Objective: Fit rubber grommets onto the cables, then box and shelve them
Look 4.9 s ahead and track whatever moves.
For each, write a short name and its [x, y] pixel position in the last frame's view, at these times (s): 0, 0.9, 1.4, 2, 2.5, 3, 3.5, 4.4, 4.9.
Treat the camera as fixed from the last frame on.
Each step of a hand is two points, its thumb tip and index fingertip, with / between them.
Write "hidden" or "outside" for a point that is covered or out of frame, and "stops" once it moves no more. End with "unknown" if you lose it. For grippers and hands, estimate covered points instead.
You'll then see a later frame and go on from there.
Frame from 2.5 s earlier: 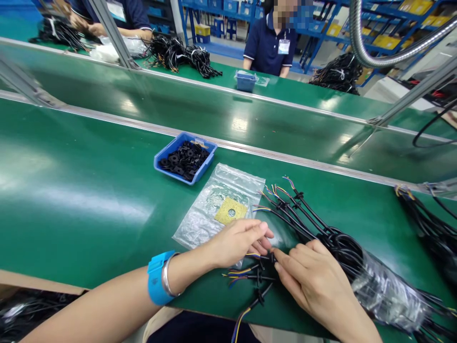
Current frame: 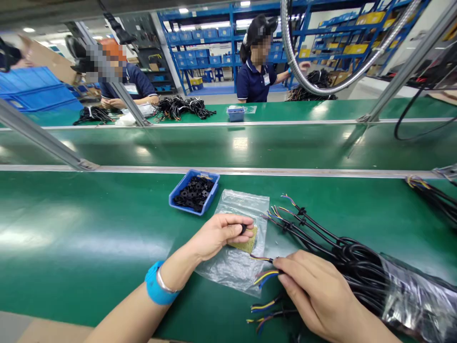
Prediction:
plastic-wrapped bundle of black cables: [380, 278] [380, 276] [391, 288] [373, 290] [379, 285] [378, 285] [380, 285] [387, 285] [395, 290]
black rubber grommet: [243, 229] [249, 240] [254, 248] [252, 253] [255, 253] [256, 258] [257, 259] [272, 265] [276, 250]
left hand: [248, 229]/[252, 223] [249, 239]/[252, 241] [255, 248]/[250, 244] [248, 267]/[254, 245] [260, 269]/[257, 245] [257, 267]/[260, 251] [258, 270]/[263, 252] [278, 277]/[277, 259] [283, 261]/[277, 242]
right hand: [287, 278]/[275, 267] [286, 279]/[274, 271] [280, 269]/[266, 259] [270, 259]/[261, 248] [268, 266]/[261, 255] [269, 262]/[263, 264] [268, 261]/[263, 259] [289, 280]/[288, 271] [295, 260]/[292, 256]

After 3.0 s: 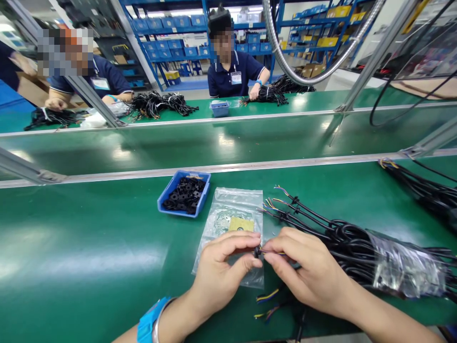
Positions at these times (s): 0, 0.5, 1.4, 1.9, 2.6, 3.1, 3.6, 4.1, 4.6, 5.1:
plastic-wrapped bundle of black cables: [371, 259] [373, 259] [374, 257] [383, 260] [389, 259] [385, 257] [384, 258] [385, 258] [385, 266] [374, 262]
black rubber grommet: [257, 252] [258, 253] [273, 256] [276, 241] [283, 252] [284, 251] [292, 255] [286, 257] [290, 249] [292, 254]
left hand: [260, 260]/[261, 244] [261, 263]/[265, 246] [280, 266]/[277, 249] [284, 251]/[275, 233] [293, 264]/[290, 243] [296, 259]/[292, 246] [303, 270]/[298, 249] [297, 268]/[295, 252] [289, 260]/[284, 244] [285, 259]/[290, 254]
right hand: [271, 254]/[265, 257] [270, 253]/[265, 252] [289, 266]/[287, 259] [294, 248]/[291, 244] [300, 256]/[297, 262] [296, 257]/[297, 268] [302, 259]/[300, 274] [298, 258]/[302, 273] [298, 250]/[302, 266] [296, 255]/[306, 273]

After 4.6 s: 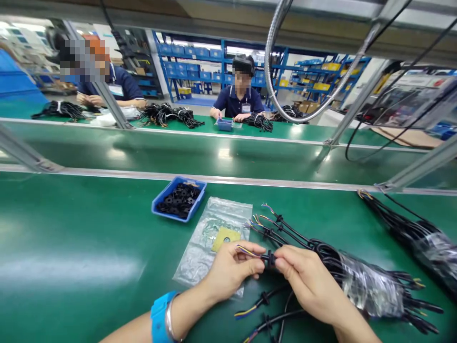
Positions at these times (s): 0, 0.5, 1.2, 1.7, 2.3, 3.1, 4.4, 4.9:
plastic-wrapped bundle of black cables: [344, 276] [335, 272] [344, 279] [336, 276] [380, 329] [333, 327] [346, 338] outside
left hand: [267, 267]/[265, 254] [264, 268]/[269, 263] [236, 235]/[240, 228] [230, 228]/[235, 222] [313, 332]/[303, 229] [301, 309]/[317, 254] outside/[320, 240] unknown
right hand: [276, 259]/[278, 276] [273, 264]/[281, 282] [277, 262]/[273, 262] [341, 315]/[321, 234] [343, 331]/[400, 277] [305, 340]/[367, 295] outside/[341, 297] unknown

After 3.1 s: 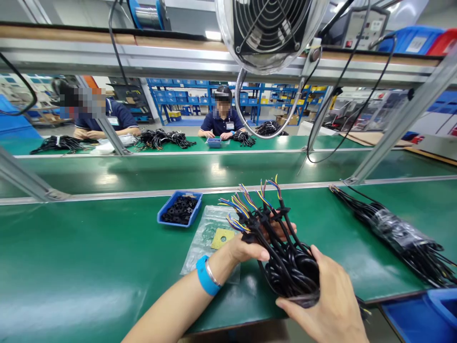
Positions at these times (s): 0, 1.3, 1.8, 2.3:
plastic-wrapped bundle of black cables: [294, 272] [301, 275] [138, 324] hidden
left hand: [269, 257]/[284, 228] [249, 268]/[279, 215] outside/[167, 293] unknown
right hand: [283, 292]/[314, 247] [318, 320]/[311, 263] unknown

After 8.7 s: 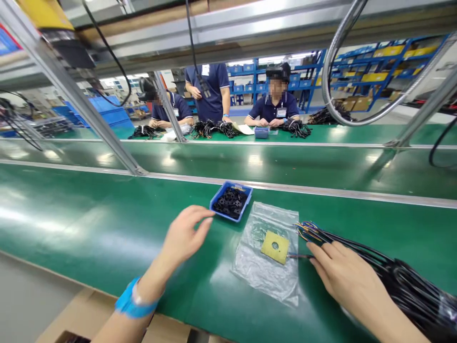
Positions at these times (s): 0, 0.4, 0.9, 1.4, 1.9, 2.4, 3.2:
plastic-wrapped bundle of black cables: [400, 284] [402, 280] [406, 278] [428, 291] [441, 294] stops
black rubber grommet: hidden hidden [254, 216] [271, 236] [287, 251] [296, 255] [300, 264]
left hand: [213, 217]/[216, 211] [229, 203]/[233, 205] [260, 222]/[256, 213] [271, 238]/[271, 237] [286, 255]/[285, 259] [300, 260]/[295, 249] [301, 270]/[298, 258]
right hand: [316, 256]/[311, 250] [317, 250]/[310, 243] [316, 269]/[305, 261] [330, 256]/[321, 244] [327, 258]/[319, 249] [315, 263]/[305, 254] [313, 268]/[307, 265]

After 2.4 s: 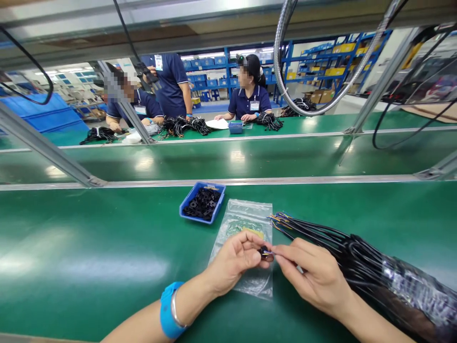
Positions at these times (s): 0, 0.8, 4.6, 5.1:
black rubber grommet: [263, 252] [267, 260] hidden hidden
left hand: [264, 258]/[263, 246] [266, 267]/[266, 253] unknown
right hand: [282, 256]/[271, 249] [280, 262]/[274, 259] unknown

